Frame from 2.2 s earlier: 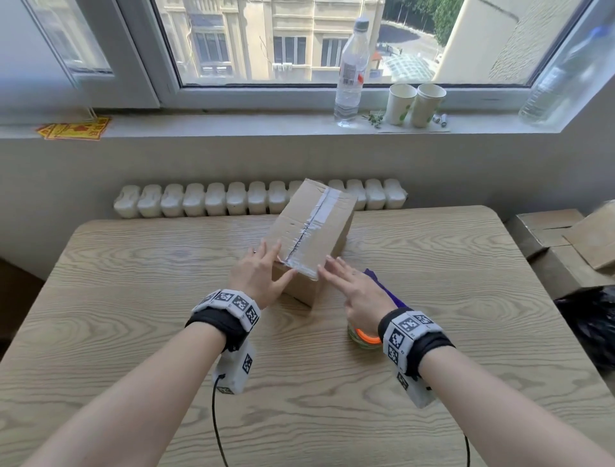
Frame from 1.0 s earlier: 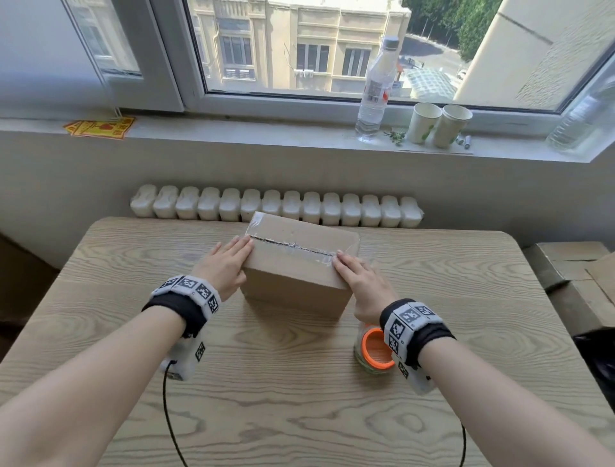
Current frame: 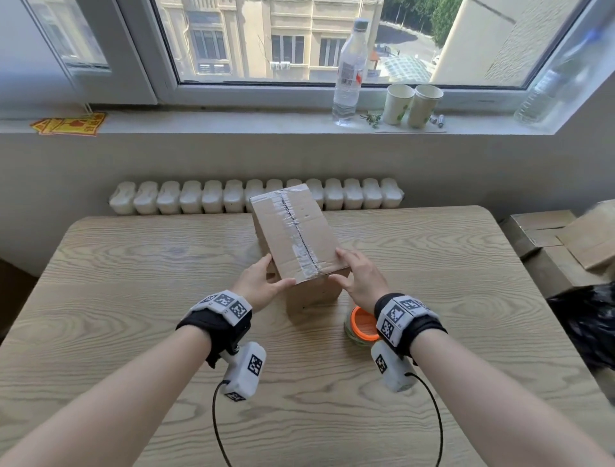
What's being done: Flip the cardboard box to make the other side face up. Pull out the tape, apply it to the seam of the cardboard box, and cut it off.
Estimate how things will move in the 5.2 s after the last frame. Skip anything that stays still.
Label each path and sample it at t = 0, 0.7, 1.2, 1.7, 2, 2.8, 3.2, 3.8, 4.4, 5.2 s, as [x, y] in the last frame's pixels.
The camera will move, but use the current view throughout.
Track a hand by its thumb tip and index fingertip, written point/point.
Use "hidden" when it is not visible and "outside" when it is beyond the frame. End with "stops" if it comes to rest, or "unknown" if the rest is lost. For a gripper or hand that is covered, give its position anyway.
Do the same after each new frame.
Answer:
brown cardboard box: [297, 246] [312, 238] [315, 236] [313, 243] stops
orange and blue tape dispenser: [362, 324] [373, 307] [403, 284] [391, 236] [372, 238] [370, 254] [388, 258] [413, 270] [392, 277] [400, 279]
left hand: [296, 282]/[284, 258] [295, 266]/[301, 249] [298, 259]/[304, 246] [335, 218]/[356, 206] [329, 216]/[328, 218] [300, 239]/[303, 215] [296, 224]/[293, 220] [277, 246]/[276, 244] [275, 266]/[274, 264] [291, 252]/[276, 239]
right hand: [330, 275]/[337, 248] [348, 336]/[358, 328] [387, 278]/[397, 277] [389, 245]/[397, 235] [367, 245]/[372, 234] [361, 244]/[373, 239] [376, 221]/[386, 233] [377, 237]/[411, 243] [358, 254]/[394, 253] [360, 250]/[395, 254]

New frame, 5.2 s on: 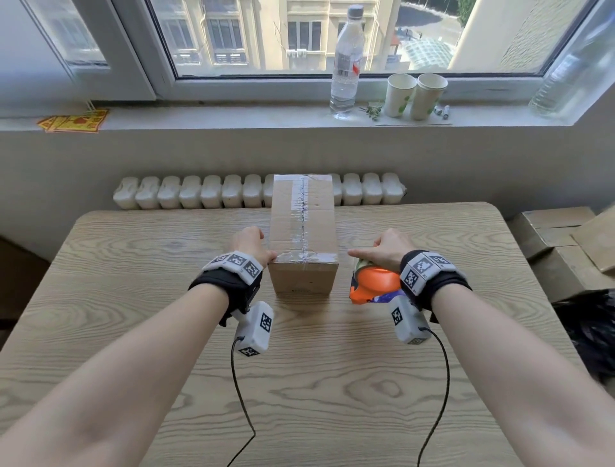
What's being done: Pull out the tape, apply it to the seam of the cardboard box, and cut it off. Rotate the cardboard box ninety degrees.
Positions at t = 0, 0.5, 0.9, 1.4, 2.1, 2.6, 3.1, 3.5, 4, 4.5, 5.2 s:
orange and blue tape dispenser: [376, 284] [424, 275] [440, 278] [466, 288] [464, 264] [452, 258] [453, 249] [440, 267] [355, 296] [347, 312] [324, 314]
left hand: [276, 251]/[264, 237] [335, 278]/[340, 251] [329, 279]/[339, 254] [332, 279]/[340, 252] [342, 282]/[347, 244] [344, 284]/[348, 246] [343, 291]/[348, 255] [336, 285]/[346, 252] [288, 281]/[271, 247] [286, 276]/[270, 245] [282, 261]/[273, 238]
right hand: [346, 250]/[381, 255] [376, 249]/[379, 259] [375, 260]/[399, 267] [409, 266]/[431, 277] [411, 233]/[435, 244] [406, 235]/[430, 247] [406, 228]/[416, 239] [402, 238]/[422, 253] [356, 298]/[371, 305] [345, 340]/[352, 336] [341, 288]/[340, 255]

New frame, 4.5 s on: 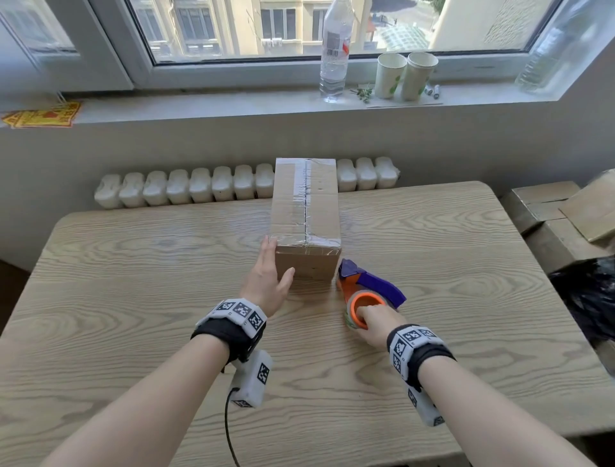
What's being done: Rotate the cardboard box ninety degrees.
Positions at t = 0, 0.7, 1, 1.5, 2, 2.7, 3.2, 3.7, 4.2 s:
brown cardboard box: [307, 219] [307, 218] [307, 217] [307, 217] [307, 215] [305, 213] [295, 219] [290, 216] [290, 232]
orange and blue tape dispenser: [367, 296] [353, 297] stops
left hand: [292, 266]/[272, 235] [286, 251]/[275, 227] [290, 244]/[284, 231] [275, 246]/[286, 237] [283, 242]/[282, 238] [284, 243]/[284, 235] [290, 247]/[279, 262] [290, 238]/[298, 222] [254, 227]/[257, 204]
right hand: [354, 326]/[360, 321] [348, 274]/[344, 241] [331, 247]/[333, 232] [348, 254]/[334, 238] [335, 238]/[337, 239] [314, 267]/[301, 229] [319, 248]/[312, 217] [291, 272]/[300, 242] [326, 274]/[318, 251]

